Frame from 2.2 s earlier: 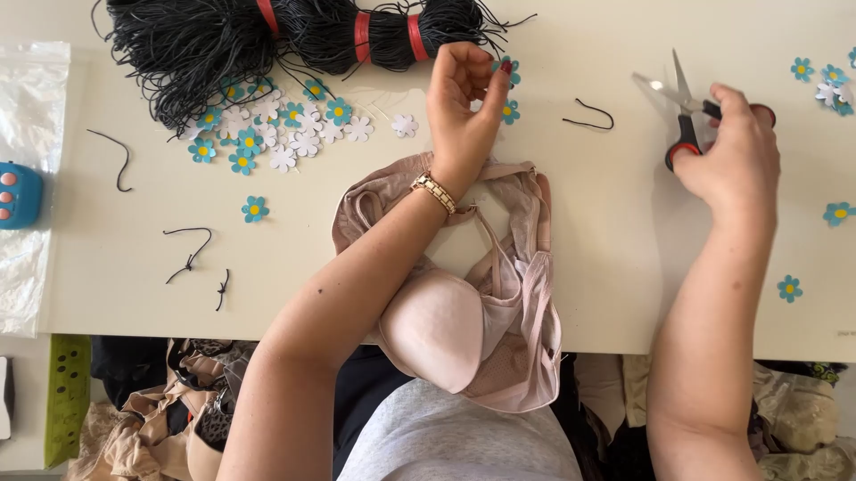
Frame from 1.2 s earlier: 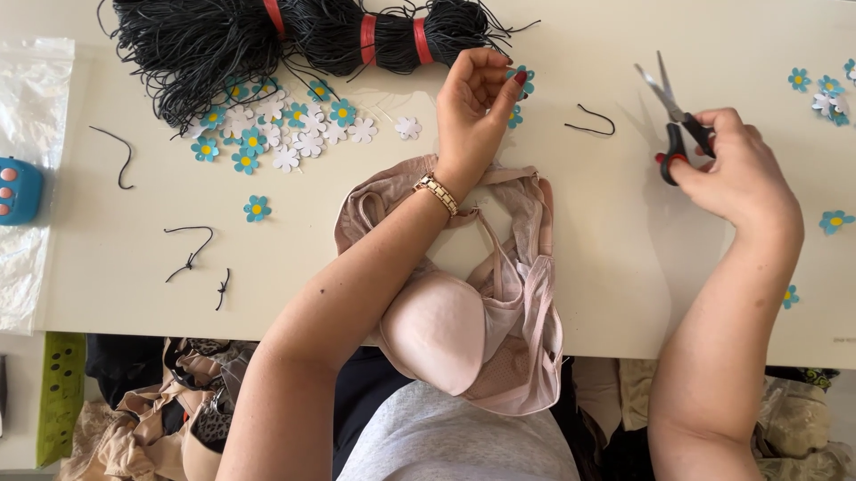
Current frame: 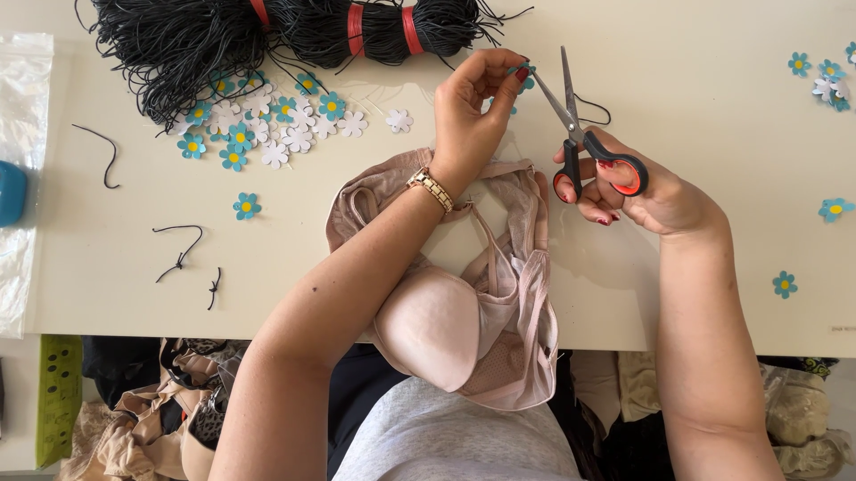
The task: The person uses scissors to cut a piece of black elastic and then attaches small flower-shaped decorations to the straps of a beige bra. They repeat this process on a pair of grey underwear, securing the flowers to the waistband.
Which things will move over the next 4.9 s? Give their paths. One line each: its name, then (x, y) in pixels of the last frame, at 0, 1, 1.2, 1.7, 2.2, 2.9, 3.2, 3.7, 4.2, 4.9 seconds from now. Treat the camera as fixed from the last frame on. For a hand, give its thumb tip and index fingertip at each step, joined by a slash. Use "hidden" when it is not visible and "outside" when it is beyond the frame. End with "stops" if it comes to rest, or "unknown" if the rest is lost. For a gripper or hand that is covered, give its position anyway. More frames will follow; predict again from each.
scissors with black and red handles: (578, 136) (575, 135) (576, 140) (583, 121) (593, 125) (680, 96) (678, 106) (668, 121) stops
small blue flower decoration: (523, 76) (520, 77) (522, 76) (517, 72) (521, 74) (523, 76) (526, 78) (529, 84) (534, 91) (541, 103)
left hand: (523, 74)/(522, 68) (513, 79)/(521, 71) (515, 78)/(524, 68) (507, 75)/(518, 67) (520, 77)/(516, 64) (520, 71)/(516, 63) (522, 71)/(520, 66) (527, 77)/(525, 70) (531, 83)/(531, 83) (541, 94)/(534, 84)
right hand: (605, 171)/(561, 161) (594, 172)/(557, 161) (584, 171)/(559, 163) (612, 142)/(554, 150) (624, 144)/(560, 160) (667, 138)/(700, 112) (673, 152)/(678, 126) (667, 177)/(681, 135) (582, 102)/(587, 80) (595, 102)/(574, 99)

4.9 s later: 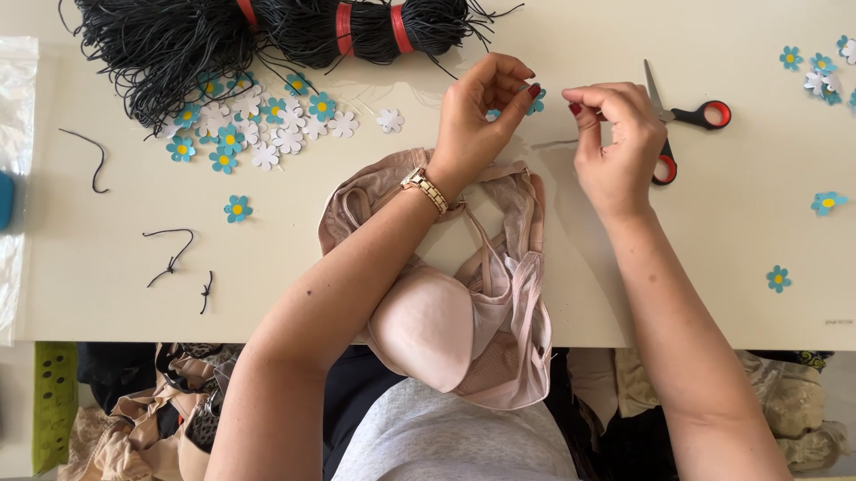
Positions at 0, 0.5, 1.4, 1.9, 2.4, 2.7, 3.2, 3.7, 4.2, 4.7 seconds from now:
short piece of black elastic cord: (588, 110) (581, 115) (573, 117) (584, 122) (580, 128) (580, 129) (581, 129) (582, 130) (618, 114) (629, 104)
small blue flower decoration: (535, 100) (540, 105) (545, 120) (540, 115) (548, 118) (548, 119) (550, 120) (550, 123) (541, 114) (537, 103)
left hand: (535, 91)/(528, 81) (536, 100)/(537, 90) (538, 111)/(553, 115) (537, 103)/(544, 85) (539, 108)/(540, 86) (538, 110)/(542, 91) (539, 111)/(542, 96) (540, 114)/(543, 97) (534, 102)/(535, 88) (522, 102)/(545, 91)
right hand: (590, 99)/(568, 96) (572, 106)/(570, 103) (553, 119)/(589, 98) (577, 116)/(601, 97) (563, 122)/(594, 115) (563, 122)/(595, 118) (562, 118)/(596, 118) (565, 117)/(594, 120) (611, 100)/(638, 99) (621, 99)/(624, 85)

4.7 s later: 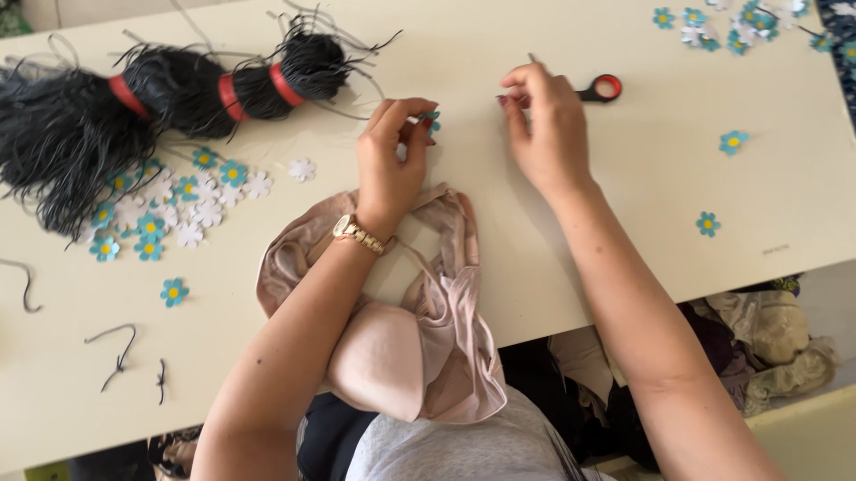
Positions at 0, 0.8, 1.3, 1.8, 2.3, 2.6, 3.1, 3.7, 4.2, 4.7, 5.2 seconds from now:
short piece of black elastic cord: (519, 102) (615, 49) (663, 23) (595, 51) (515, 84) (460, 107) (461, 139) (459, 130) (449, 147) (431, 118) (439, 124)
small blue flower decoration: hidden (711, 7) (641, 11) (443, 101) (434, 117) (417, 115) (445, 131) (433, 120) (448, 133) (446, 133) (456, 153)
left hand: (418, 125)/(434, 110) (424, 138)/(442, 110) (408, 124)/(420, 112) (413, 125)/(417, 89) (427, 124)/(427, 104) (415, 119)/(419, 119) (436, 133)/(436, 133) (432, 123)/(446, 113) (441, 133)/(444, 132) (443, 130)/(446, 137) (453, 149)/(453, 157)
right hand: (511, 99)/(508, 87) (709, 35)/outside (638, 12)/(651, 16) (455, 102)/(449, 96) (439, 113)/(438, 114) (473, 73)/(455, 73) (504, 60)/(470, 53) (536, 70)/(488, 43) (475, 122)/(450, 84) (456, 95)/(448, 117) (442, 125)/(436, 124)

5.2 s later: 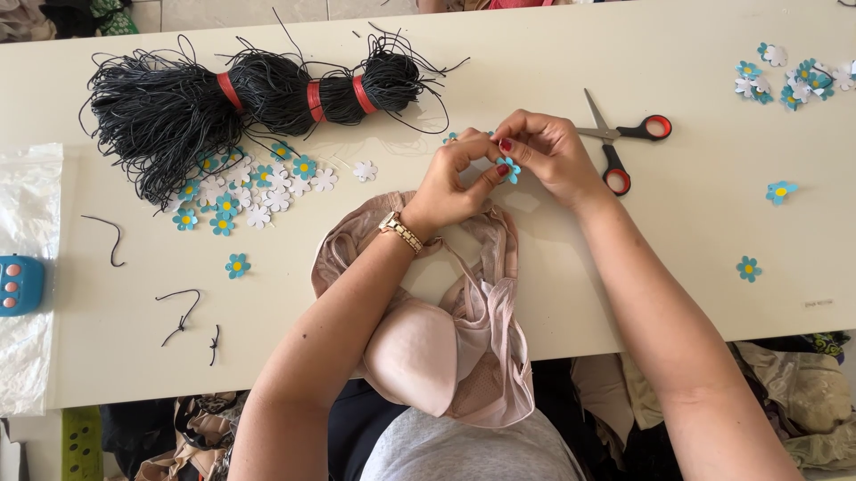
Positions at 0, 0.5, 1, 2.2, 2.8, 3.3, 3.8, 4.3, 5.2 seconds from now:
short piece of black elastic cord: (496, 142) (512, 149) (508, 132) (515, 147) (505, 150) (496, 136) (494, 139) (491, 144) (486, 152)
small blue flower decoration: (508, 170) (481, 126) (482, 126) (491, 132) (492, 128) (492, 133) stops
left hand: (506, 166)/(504, 173) (480, 130)/(480, 138) (473, 131)/(478, 133) (485, 139)/(488, 137) (483, 139)/(494, 126) (487, 139)/(486, 139) (482, 136)/(483, 138) (484, 136)/(484, 139) (476, 129)/(476, 136)
right hand: (498, 143)/(493, 142) (517, 112)/(518, 112) (498, 129)/(502, 115) (500, 130)/(506, 118) (495, 131)/(506, 110) (492, 139)/(492, 124) (491, 137)/(497, 116) (488, 137)/(491, 134) (491, 139)/(494, 143)

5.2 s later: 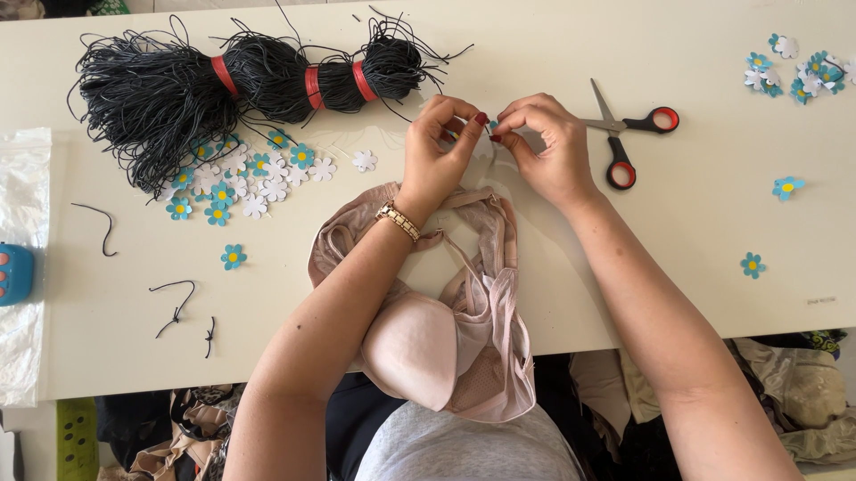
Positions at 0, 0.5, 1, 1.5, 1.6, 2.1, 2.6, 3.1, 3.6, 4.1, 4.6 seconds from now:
short piece of black elastic cord: (491, 142) (483, 148) (473, 142) (480, 139) (481, 139) (487, 133) (486, 134) (492, 125) (486, 134) (504, 124) (521, 114)
small blue flower decoration: (492, 127) (491, 133) (473, 153) (476, 146) (479, 141) (471, 150) (474, 139) (469, 130) (483, 141) (493, 132) (517, 135)
left hand: (481, 118)/(481, 125) (467, 108)/(471, 114) (461, 104)/(465, 110) (474, 118)/(475, 120) (474, 118)/(475, 121) (455, 161)/(431, 155) (460, 141)/(452, 141) (463, 120)/(468, 115) (481, 131)/(481, 131) (481, 123)/(482, 105) (428, 254)/(436, 215)
right hand: (496, 128)/(500, 132) (490, 135)/(492, 139) (483, 161)/(485, 148) (477, 147)/(487, 123) (478, 148)/(487, 124) (480, 143)/(491, 127) (479, 143)/(486, 133) (483, 128)/(482, 125) (488, 134)/(484, 119) (494, 127)/(493, 113) (515, 102)/(517, 90)

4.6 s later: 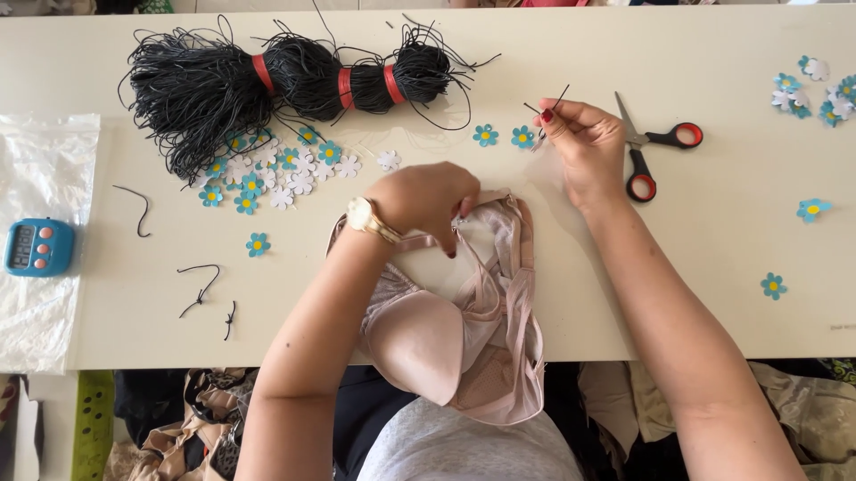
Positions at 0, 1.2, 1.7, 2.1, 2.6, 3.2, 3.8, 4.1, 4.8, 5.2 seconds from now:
short piece of black elastic cord: (546, 123) (519, 132) (518, 136) (522, 126) (516, 133) (505, 148) (508, 156) (508, 150) (517, 137) (505, 147)
small blue flower decoration: (540, 143) (486, 142) (494, 152) (501, 160) (500, 164) (494, 169) (496, 172) (498, 175) (507, 158) hidden
beige bra: (448, 314) (462, 289) (462, 287) (463, 287) stops
left hand: (446, 254)/(456, 216) (502, 143)/(508, 102) (495, 143)/(504, 121) (472, 133)/(496, 111) (506, 136)/(482, 82) (487, 135)/(502, 108) (505, 144)/(501, 104) (507, 141)/(495, 104) (503, 150)/(511, 110) (495, 139)/(495, 107)
right hand: (541, 110)/(543, 99) (506, 141)/(509, 132) (508, 143)/(509, 135) (515, 139)/(517, 116) (515, 139)/(518, 129) (509, 148)/(504, 142) (504, 163)/(503, 148) (505, 156)/(509, 153) (518, 130)/(518, 129) (516, 139)/(511, 141)

